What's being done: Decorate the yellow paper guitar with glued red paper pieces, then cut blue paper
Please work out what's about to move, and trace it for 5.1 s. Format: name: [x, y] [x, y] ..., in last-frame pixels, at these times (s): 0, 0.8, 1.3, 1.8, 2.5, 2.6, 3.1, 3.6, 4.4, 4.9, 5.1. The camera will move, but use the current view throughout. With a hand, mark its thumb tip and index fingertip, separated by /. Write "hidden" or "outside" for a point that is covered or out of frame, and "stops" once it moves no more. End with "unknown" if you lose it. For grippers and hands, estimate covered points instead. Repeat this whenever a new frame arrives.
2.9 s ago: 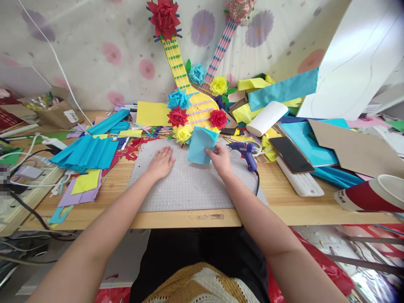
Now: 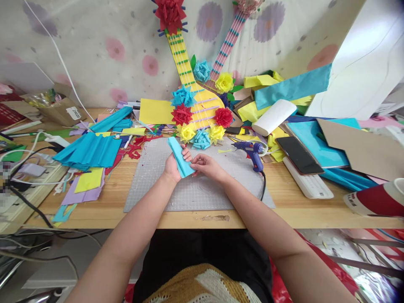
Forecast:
light blue folded paper sheet: [181, 157] [182, 154] [181, 157] [183, 155] [181, 156] [181, 156] [179, 155] [180, 155] [186, 151] stops
left hand: [182, 148]/[183, 147] [174, 145]/[182, 147] [178, 141]/[182, 151] unknown
right hand: [189, 166]/[195, 164] [191, 162]/[195, 164] [189, 164]/[192, 163] [191, 163]/[194, 162] [189, 167]/[192, 164] [189, 167]/[192, 163] [190, 163]/[194, 160] [188, 166]/[191, 165] [192, 165]/[197, 163] [195, 160]/[196, 161] [195, 159]/[195, 161]

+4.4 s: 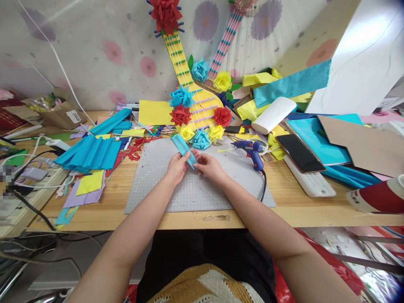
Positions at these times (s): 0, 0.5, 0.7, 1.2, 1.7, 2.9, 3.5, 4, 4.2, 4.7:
light blue folded paper sheet: [185, 151] [185, 152] [184, 152] [182, 149] [186, 146] [185, 146] [188, 145] [192, 145] stops
left hand: [191, 152]/[192, 151] [191, 151]/[192, 150] [190, 150]/[191, 150] [193, 151]/[192, 150] [183, 143]/[194, 146] [192, 154]/[191, 153] [196, 156]/[194, 154] stops

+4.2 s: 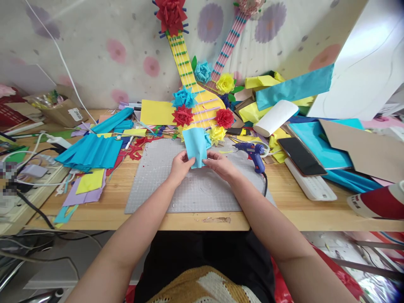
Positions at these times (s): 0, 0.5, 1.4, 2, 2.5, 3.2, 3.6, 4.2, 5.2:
light blue folded paper sheet: [196, 147] [195, 148] [196, 151] [194, 153] [200, 164] [199, 165] [198, 165] [199, 164] [201, 162]
left hand: [196, 158]/[194, 156] [196, 159]/[194, 158] [194, 157]/[196, 156] [187, 153]/[188, 150] [184, 166]/[194, 163] [196, 173]/[203, 173] [196, 172]/[202, 173] [195, 172]/[198, 170] [192, 167]/[192, 166]
right hand: [203, 161]/[202, 158] [202, 163]/[202, 156] [202, 163]/[203, 155] [205, 164]/[204, 156] [214, 166]/[206, 157] [213, 160]/[204, 150] [209, 158]/[205, 152] [208, 172]/[207, 173] [212, 170]/[210, 165]

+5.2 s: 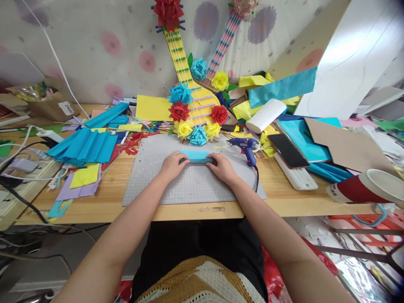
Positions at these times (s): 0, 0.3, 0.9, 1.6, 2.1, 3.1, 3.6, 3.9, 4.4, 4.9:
left hand: [188, 161]/[189, 161] [188, 160]/[188, 155] [187, 160]/[179, 147] [185, 159]/[179, 153] [188, 161]/[186, 159] [196, 146]/[194, 147] [191, 146]/[193, 147] [191, 146]/[192, 149] [192, 147]/[191, 149] [192, 153]/[194, 151]
right hand: [207, 164]/[206, 160] [208, 161]/[207, 159] [209, 162]/[209, 154] [209, 160]/[209, 158] [209, 157]/[210, 151] [198, 142]/[202, 150] [198, 145]/[199, 153] [199, 146]/[199, 153] [198, 148]/[200, 139] [206, 148]/[210, 149]

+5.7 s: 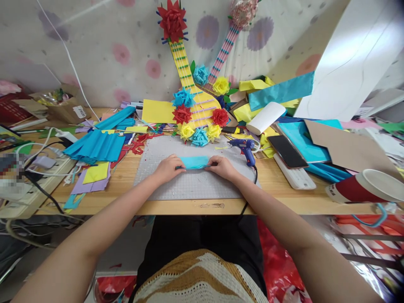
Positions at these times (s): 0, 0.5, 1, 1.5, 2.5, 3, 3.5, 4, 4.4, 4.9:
left hand: [186, 170]/[185, 170] [185, 165]/[184, 160] [185, 166]/[180, 157] [185, 166]/[181, 159] [183, 166]/[191, 165] [190, 171]/[198, 170] [197, 179]/[201, 168] [198, 180]/[198, 167] [188, 179]/[185, 165] [200, 182]/[197, 167]
right hand: [205, 169]/[209, 168] [207, 163]/[207, 160] [207, 164]/[206, 159] [207, 164]/[206, 162] [207, 164]/[203, 163] [208, 164]/[203, 163] [202, 172]/[193, 164] [204, 181]/[198, 166] [205, 177]/[199, 167] [207, 175]/[199, 167]

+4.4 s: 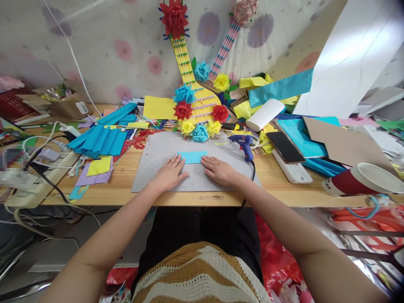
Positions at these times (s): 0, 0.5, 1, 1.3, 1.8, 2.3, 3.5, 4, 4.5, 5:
light blue folded paper sheet: [193, 157] [192, 158] [192, 158] [191, 157] [193, 158] [193, 146] [182, 140] [176, 136] [163, 137] [169, 138]
white-handled scissors: [247, 138] [247, 138] [247, 138] [247, 138] [247, 138] [247, 138] [248, 136] [248, 106] [197, 148] [194, 148]
left hand: [189, 173]/[186, 159] [200, 175]/[197, 161] [180, 165]/[180, 161] [188, 160]/[184, 148] [188, 160]/[186, 156] [188, 141]/[183, 138] [185, 142]/[181, 145] [178, 139]/[175, 142] [165, 137]/[163, 140] [171, 138]/[169, 141]
right hand: [205, 171]/[199, 162] [207, 169]/[200, 161] [206, 166]/[200, 162] [199, 161]/[200, 158] [200, 161]/[195, 152] [195, 154]/[196, 151] [246, 142]/[246, 142] [246, 122]/[248, 117] [199, 154]/[202, 160] [194, 151]/[199, 162]

